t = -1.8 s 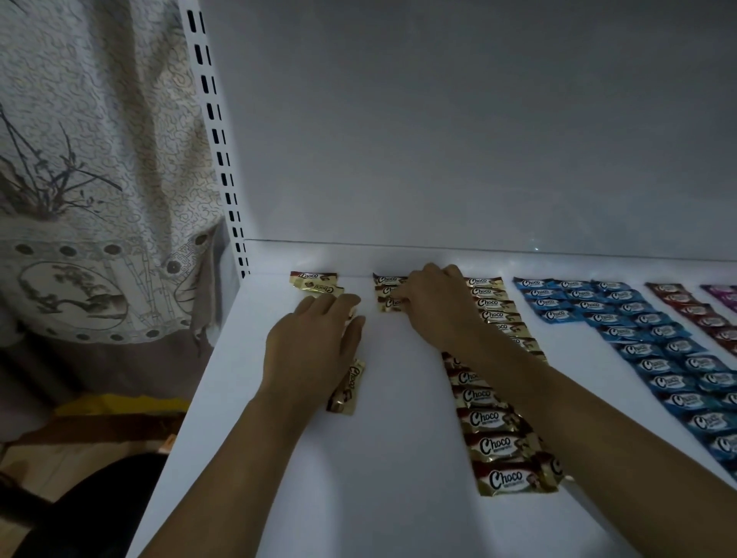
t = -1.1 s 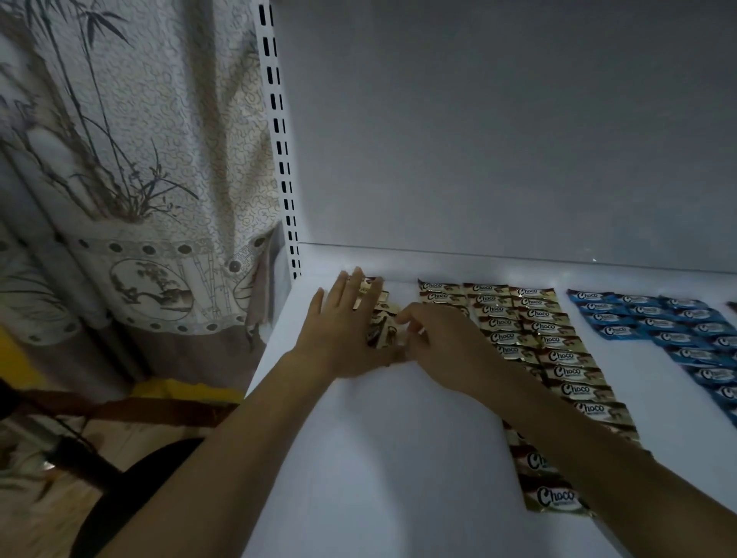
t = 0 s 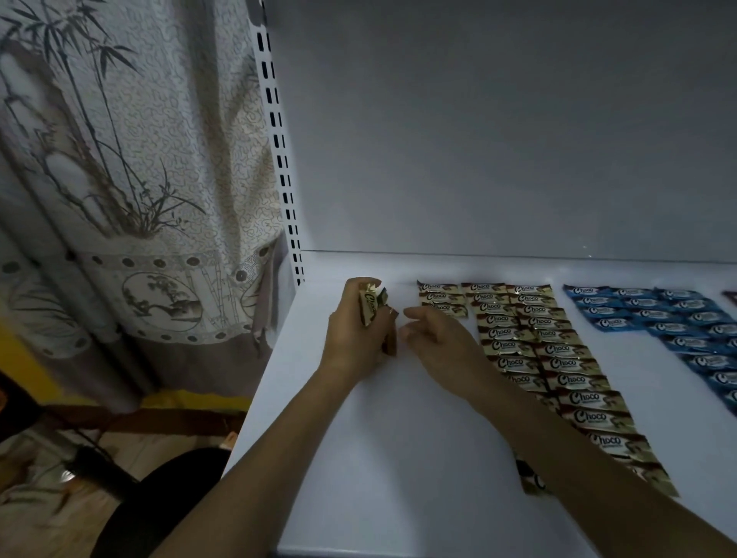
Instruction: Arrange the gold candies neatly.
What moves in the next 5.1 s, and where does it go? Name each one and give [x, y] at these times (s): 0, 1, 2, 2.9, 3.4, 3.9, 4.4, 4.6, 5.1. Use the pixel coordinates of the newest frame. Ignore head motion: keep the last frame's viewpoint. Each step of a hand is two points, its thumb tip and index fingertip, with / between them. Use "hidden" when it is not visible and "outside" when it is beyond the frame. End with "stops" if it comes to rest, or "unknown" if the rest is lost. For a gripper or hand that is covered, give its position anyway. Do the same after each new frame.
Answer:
bunch of gold candies: [375, 313] [375, 306] [385, 312] [386, 312] [395, 319] [395, 319] [376, 313] stops
gold Choco candy: hidden [406, 280] [432, 348] [437, 327] [449, 324] [438, 322] [441, 322] stops
gold Choco candy: hidden hidden hidden hidden hidden hidden [406, 314] [422, 307] [439, 352]
left hand: [383, 309]/[383, 289] [384, 285]/[391, 281] [404, 307]/[393, 291] [400, 299]/[404, 298] [405, 299]/[411, 301] [408, 301]/[410, 297] [389, 300]/[402, 298] [388, 296]/[397, 290] [385, 301]/[396, 292]
right hand: [400, 328]/[399, 309] [409, 274]/[408, 273] [446, 348]/[437, 335] [451, 317]/[438, 314] [489, 304]/[470, 295] [451, 310]/[438, 312] [416, 320]/[415, 314] [433, 310]/[432, 303] [475, 330]/[450, 323]

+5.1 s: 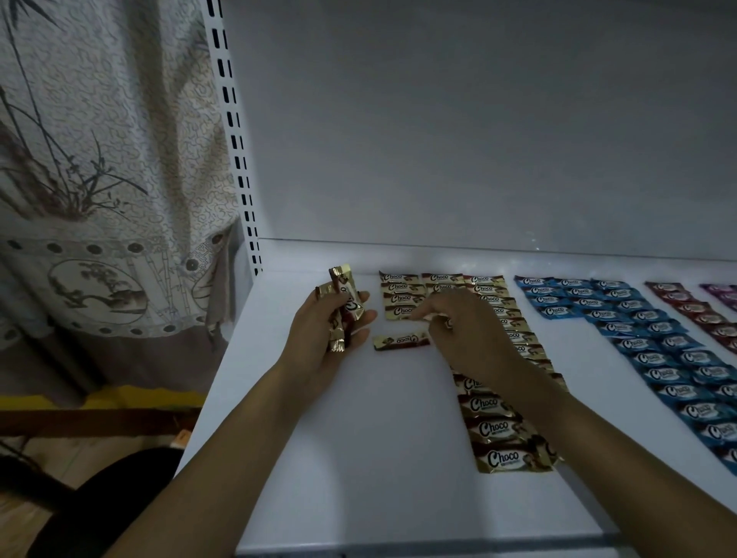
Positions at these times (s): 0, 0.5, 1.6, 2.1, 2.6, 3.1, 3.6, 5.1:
bunch of gold candies: [341, 305] [341, 304] [347, 304] [360, 309] [362, 315] [346, 304] [350, 305] [365, 340]
gold Choco candy: [401, 342] [388, 356] [404, 325] [409, 326] [412, 325] stops
gold Choco candy: hidden hidden hidden [390, 307] [410, 319] [406, 348] [411, 341] [416, 337]
left hand: [348, 292]/[359, 283] [352, 284]/[358, 279] [359, 291]/[366, 288] [386, 301]/[390, 305] [395, 317]/[392, 316] [361, 283]/[378, 303] [365, 283]/[382, 309] [383, 296]/[404, 299]
right hand: [435, 319]/[411, 313] [405, 337]/[381, 339] [404, 358]/[405, 355] [420, 326]/[399, 321] [424, 302]/[417, 308] [420, 324]/[422, 328] [398, 378]/[396, 360] [448, 286]/[440, 308]

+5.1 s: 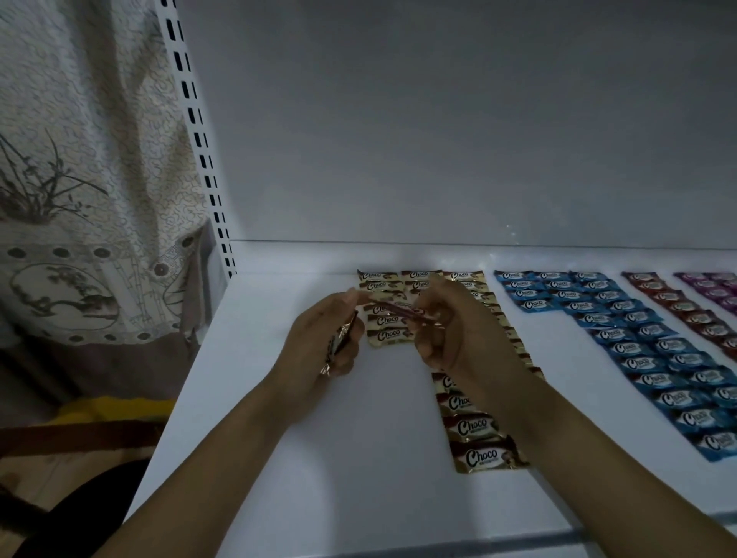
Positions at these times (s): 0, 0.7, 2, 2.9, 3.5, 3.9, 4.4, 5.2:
bunch of gold candies: [339, 342] [370, 345] [323, 312] [353, 325] [350, 325] [348, 343] hidden hidden
gold Choco candy: [402, 312] [403, 324] [384, 367] [396, 352] stops
gold Choco candy: hidden hidden hidden [389, 321] [389, 338] [393, 363] [393, 366] [399, 366]
left hand: [355, 295]/[379, 297] [400, 353]/[394, 357] [344, 295]/[352, 314] [381, 321]/[376, 341] [380, 320]/[369, 342] [378, 337]/[371, 333] [392, 369]/[384, 362] [372, 328]/[383, 310]
right hand: [420, 283]/[413, 305] [411, 302]/[403, 294] [408, 372]/[397, 365] [407, 316]/[399, 312] [406, 330]/[405, 329] [399, 349]/[412, 363] [435, 333]/[438, 341] [414, 337]/[410, 331]

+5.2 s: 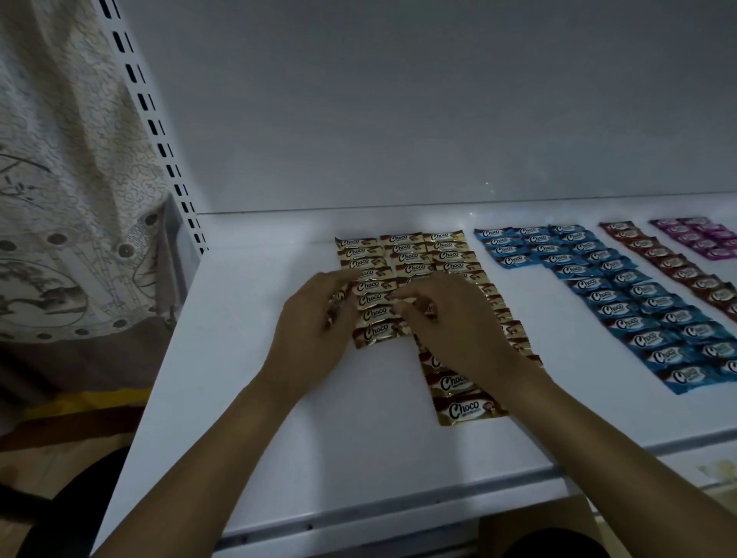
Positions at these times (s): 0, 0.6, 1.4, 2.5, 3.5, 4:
gold Choco candy: [335, 304] [374, 286] [386, 345] [382, 348] [382, 348] hidden
left hand: [351, 294]/[361, 275] [342, 273]/[357, 275] [367, 331]/[361, 321] [393, 289]/[375, 255] [399, 298]/[380, 259] [498, 415]/[450, 308]
right hand: [394, 300]/[390, 294] [404, 278]/[396, 278] [411, 318]/[423, 323] [407, 266]/[404, 246] [445, 276]/[437, 261] [539, 351]/[529, 316]

